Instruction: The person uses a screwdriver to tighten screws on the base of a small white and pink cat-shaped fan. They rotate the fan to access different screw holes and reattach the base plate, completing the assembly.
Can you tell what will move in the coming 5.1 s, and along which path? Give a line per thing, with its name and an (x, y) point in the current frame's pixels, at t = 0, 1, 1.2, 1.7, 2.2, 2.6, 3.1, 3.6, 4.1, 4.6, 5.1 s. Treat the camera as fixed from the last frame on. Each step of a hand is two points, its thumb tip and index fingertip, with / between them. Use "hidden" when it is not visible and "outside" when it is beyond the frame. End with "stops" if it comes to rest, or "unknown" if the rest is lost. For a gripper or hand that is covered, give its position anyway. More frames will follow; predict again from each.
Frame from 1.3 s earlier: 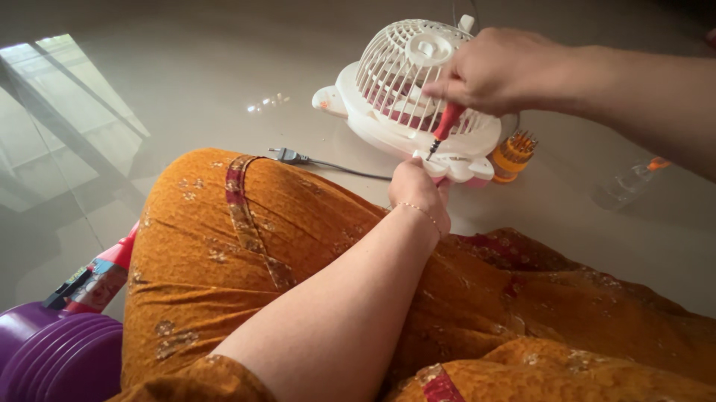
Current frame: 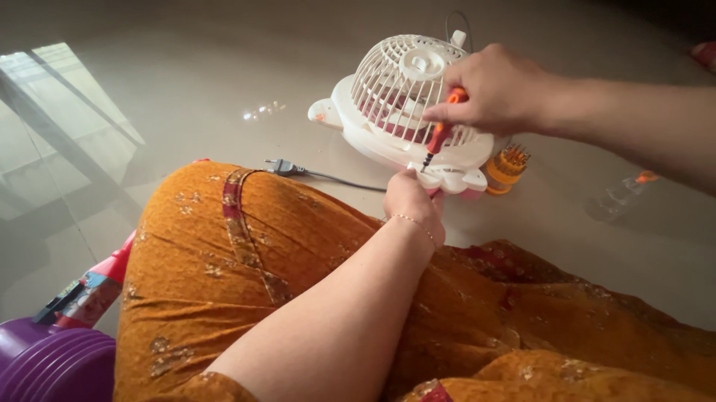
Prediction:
red-orange screwdriver: (442, 128) (438, 141) (444, 143) (441, 147) (438, 149) (436, 152) (432, 152) (424, 158) (432, 145) (429, 155) (426, 163)
right hand: (438, 118)/(463, 111) (434, 142)/(432, 130) (438, 124)/(452, 120) (434, 128)/(448, 126) (419, 135)/(436, 138) (442, 165)/(434, 155) (441, 172)/(433, 151) (426, 165)/(434, 151) (435, 161)/(431, 140) (432, 161)/(434, 149) (424, 162)/(432, 151)

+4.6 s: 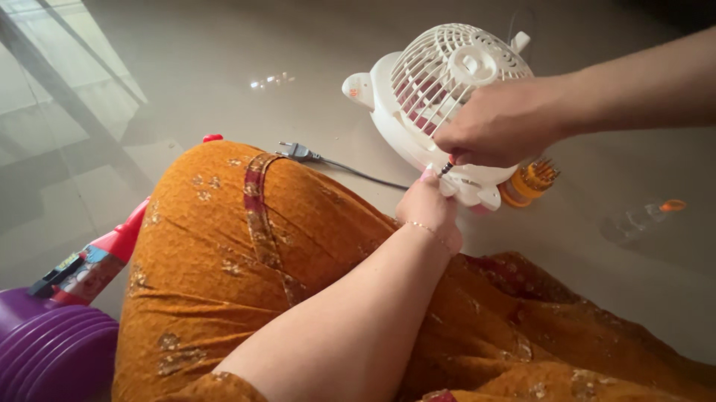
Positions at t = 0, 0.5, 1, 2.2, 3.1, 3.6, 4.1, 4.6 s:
white and pink cat-shaped fan: (443, 109) (445, 114) (442, 118) (518, 69) (459, 27) (506, 41) (505, 32) (485, 49)
red-orange screwdriver: (456, 156) (450, 164) (461, 171) hidden (614, 221) stops
left hand: (431, 170)/(439, 169) (424, 176)/(430, 168) (416, 175)/(421, 186) outside outside outside outside (409, 16)/(382, 13)
right hand: (463, 164)/(466, 152) (452, 163)/(462, 153) (453, 192)/(461, 174) (595, 97)/(596, 99) (485, 156)/(486, 150) (479, 128)/(479, 126) (611, 133)/(553, 130) (580, 44)/(596, 42)

